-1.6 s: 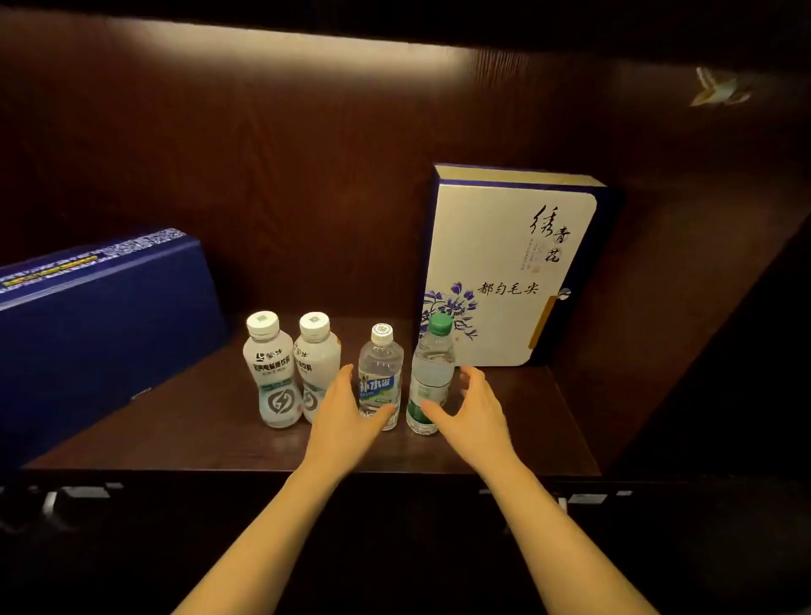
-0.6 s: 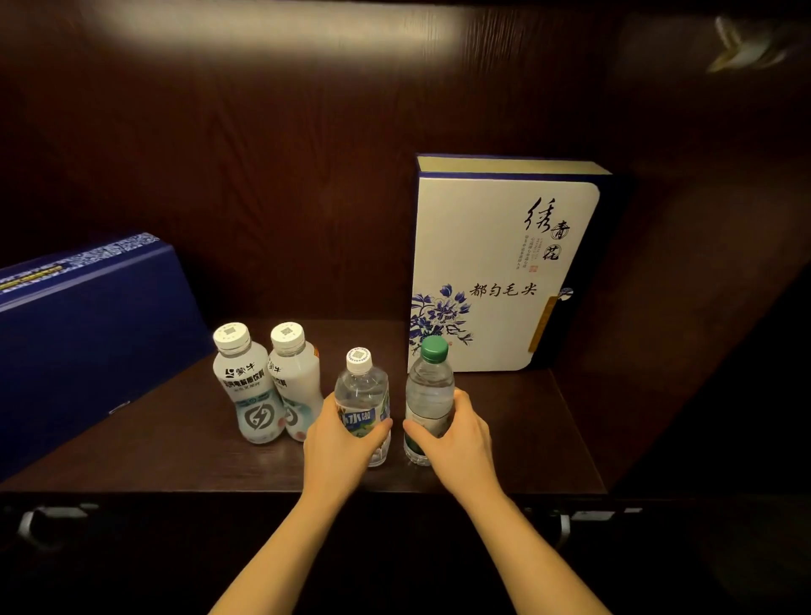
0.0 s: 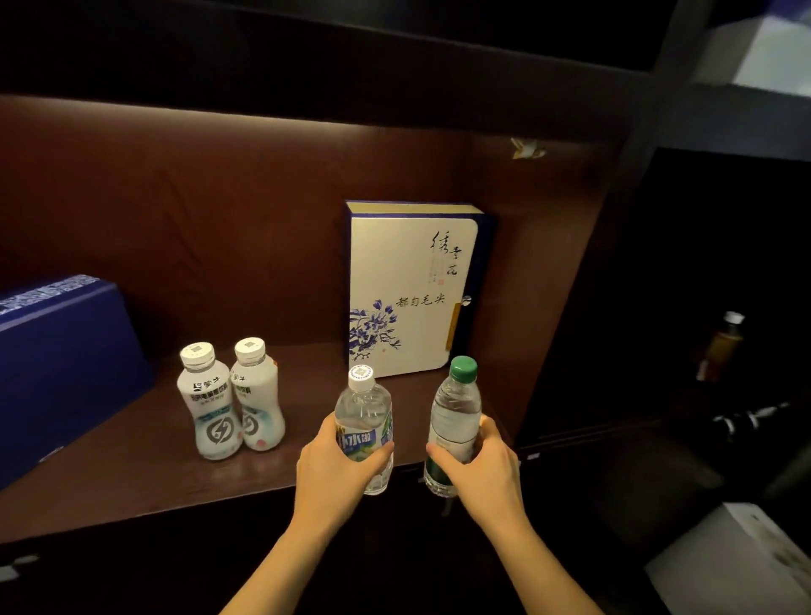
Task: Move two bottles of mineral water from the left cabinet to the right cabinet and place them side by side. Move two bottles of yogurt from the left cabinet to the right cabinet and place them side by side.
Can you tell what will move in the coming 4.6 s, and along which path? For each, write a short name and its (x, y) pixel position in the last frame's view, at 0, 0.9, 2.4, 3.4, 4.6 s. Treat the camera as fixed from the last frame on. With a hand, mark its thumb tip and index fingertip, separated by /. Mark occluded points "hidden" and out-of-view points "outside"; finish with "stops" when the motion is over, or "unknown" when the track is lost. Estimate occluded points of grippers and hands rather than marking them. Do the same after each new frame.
clear water bottle with white cap and blue label: (364, 429) (665, 431) (641, 344) (626, 359) (632, 353)
clear water bottle with green cap: (454, 425) outside (709, 342) (682, 343) (687, 346)
left hand: (393, 449)/(363, 419) (718, 469)/(668, 419) (677, 349)/(644, 334) (663, 362)/(630, 344) (657, 360)/(643, 337)
right hand: (428, 448)/(455, 419) (772, 486)/(809, 460) (699, 355)/(704, 342) (678, 358)/(677, 339) (716, 353)/(736, 316)

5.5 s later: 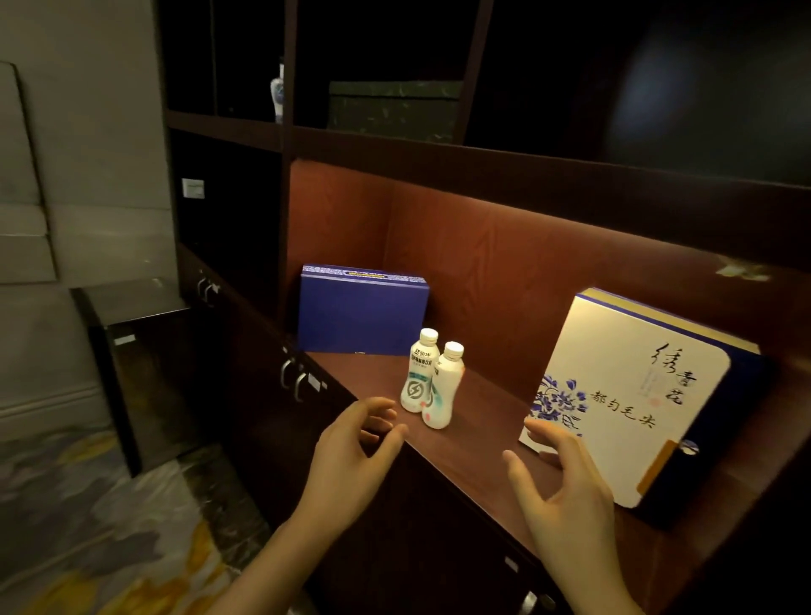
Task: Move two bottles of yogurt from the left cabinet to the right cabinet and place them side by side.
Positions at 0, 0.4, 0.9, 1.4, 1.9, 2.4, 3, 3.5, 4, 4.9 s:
white yogurt bottle: (419, 372) (419, 372) (419, 372) (422, 367) (425, 364) (480, 364) (597, 499) outside outside outside
white yogurt bottle: (444, 385) (444, 385) (444, 385) (445, 383) (454, 386) (516, 394) (699, 606) outside outside outside
left hand: (404, 428)/(397, 403) (415, 384)/(412, 366) (416, 373)/(404, 354) (424, 382)/(417, 352) (431, 381)/(428, 358) (485, 385)/(484, 362) (606, 550)/(610, 500) outside outside outside
right hand: (499, 465)/(519, 428) (480, 399)/(495, 372) (453, 388)/(473, 368) (428, 386)/(455, 365) (437, 386)/(460, 372) (492, 391)/(525, 377) (636, 582)/(725, 583) unknown

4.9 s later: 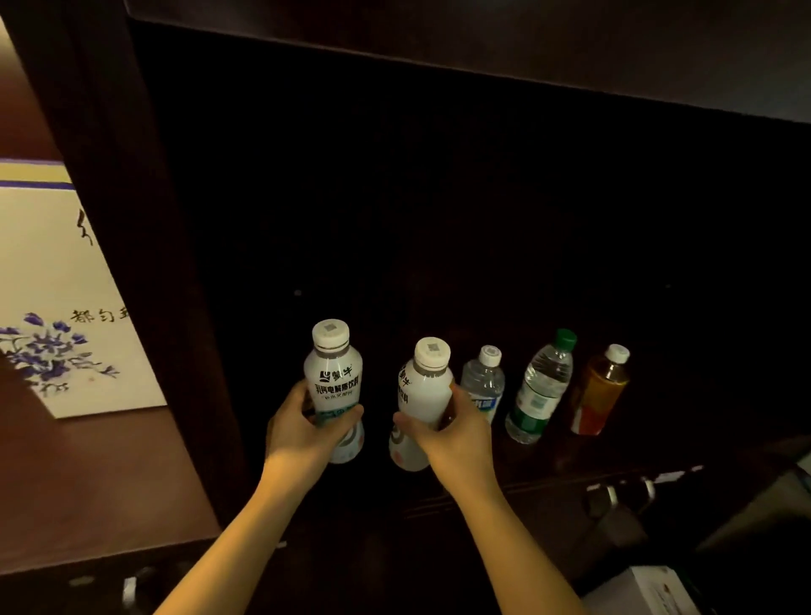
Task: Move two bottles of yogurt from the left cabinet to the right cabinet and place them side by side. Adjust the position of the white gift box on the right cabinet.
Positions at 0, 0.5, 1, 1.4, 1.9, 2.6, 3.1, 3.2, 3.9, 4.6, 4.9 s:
white yogurt bottle: (335, 391) (330, 402) (336, 410) (337, 410) (335, 420) stops
white gift box with blue flowers: (70, 298) (70, 298) (70, 298) (70, 298) (70, 298) (70, 298) (70, 298) (70, 298) (70, 298) (106, 286) (101, 284)
left hand: (361, 412)/(333, 381) (355, 419)/(325, 394) (360, 427)/(329, 400) (357, 434)/(317, 397) (353, 431)/(317, 391) (137, 558)/(138, 511) outside outside outside (8, 306)/(22, 305) outside/(20, 306)
right hand: (396, 419)/(427, 380) (392, 417)/(415, 385) (392, 421)/(415, 383) (394, 422)/(418, 376) (408, 421)/(445, 365) (299, 505)/(307, 472) outside outside (140, 356)/(205, 319) (161, 336)/(227, 307) (164, 324)/(225, 305)

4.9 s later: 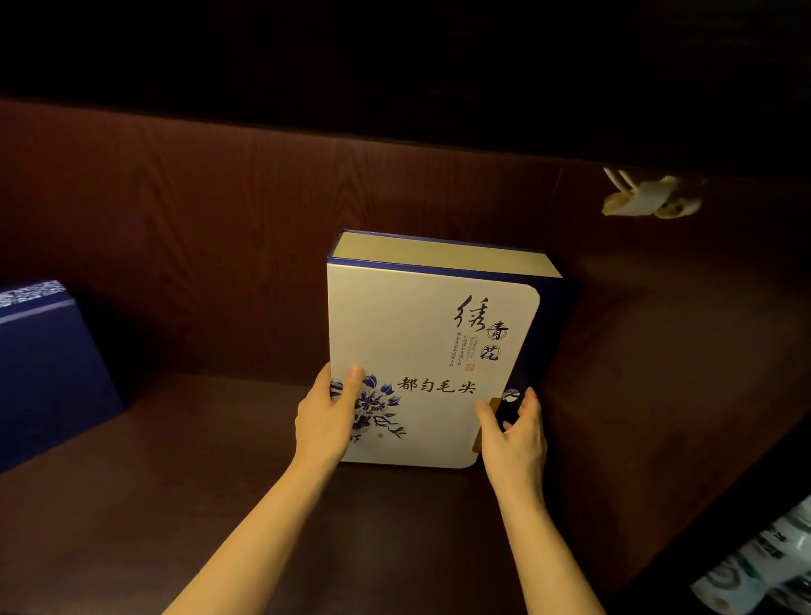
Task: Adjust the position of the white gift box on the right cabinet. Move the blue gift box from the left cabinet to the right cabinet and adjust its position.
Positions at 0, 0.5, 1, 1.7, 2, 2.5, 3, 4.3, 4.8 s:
white gift box with blue flowers: (435, 355) (430, 376) (430, 413) (433, 418) (431, 415) (431, 418) (431, 418) (431, 418) hidden
left hand: (356, 366)/(349, 362) (341, 392)/(341, 386) (321, 445)/(323, 459) (314, 464)/(320, 471) (318, 463)/(321, 468) (331, 515)/(282, 451) outside/(185, 547) outside outside
right hand: (480, 402)/(529, 385) (494, 431)/(538, 411) (503, 490)/(557, 458) (502, 522)/(561, 480) (501, 522)/(559, 477) (497, 556)/(561, 491) outside/(427, 596) outside outside

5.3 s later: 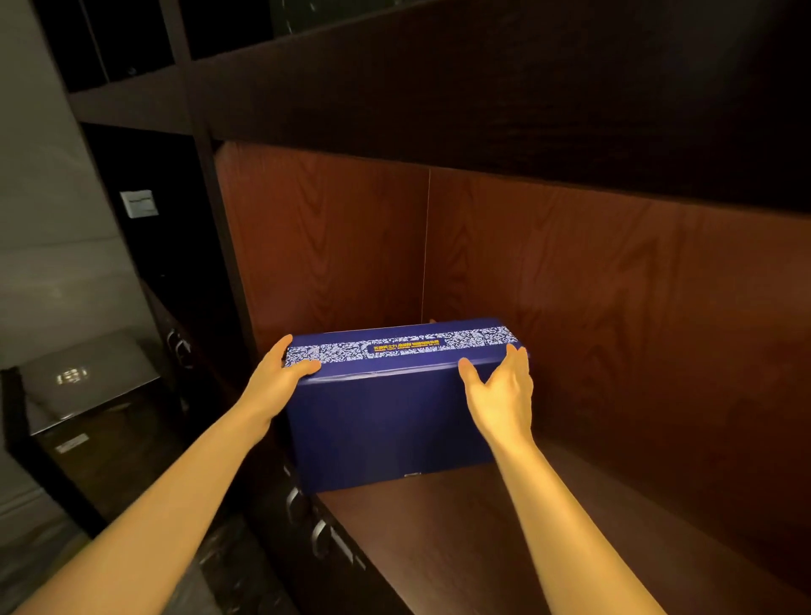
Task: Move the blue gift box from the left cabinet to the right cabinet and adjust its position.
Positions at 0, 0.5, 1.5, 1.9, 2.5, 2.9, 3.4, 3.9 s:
blue gift box with patterned band: (399, 406) (393, 403) (400, 421) (440, 451) (441, 455) (458, 452) (448, 435) (446, 429)
left hand: (318, 357)/(290, 334) (322, 365)/(317, 341) (331, 426)/(321, 401) (377, 474)/(366, 479) (433, 328)/(417, 315) (426, 326)/(419, 319) (377, 323)/(372, 323) (365, 333)/(351, 334)
right hand: (465, 358)/(512, 342) (450, 344)/(497, 332) (418, 396)/(454, 367) (431, 478)/(466, 431) (433, 509)/(487, 444) (476, 497)/(505, 452) (568, 438)/(542, 429) (588, 407)/(552, 407)

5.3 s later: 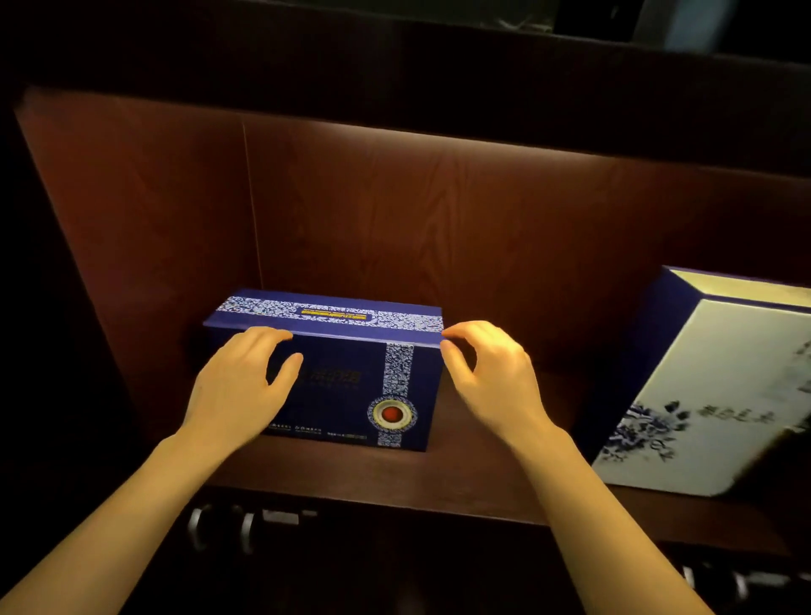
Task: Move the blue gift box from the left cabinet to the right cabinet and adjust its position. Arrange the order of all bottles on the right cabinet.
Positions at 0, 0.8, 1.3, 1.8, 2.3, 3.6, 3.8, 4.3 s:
left hand: (295, 358)/(288, 335) (607, 430)/(598, 417) outside outside outside outside outside outside
right hand: (446, 343)/(448, 334) (790, 507)/(785, 478) outside outside outside outside outside outside

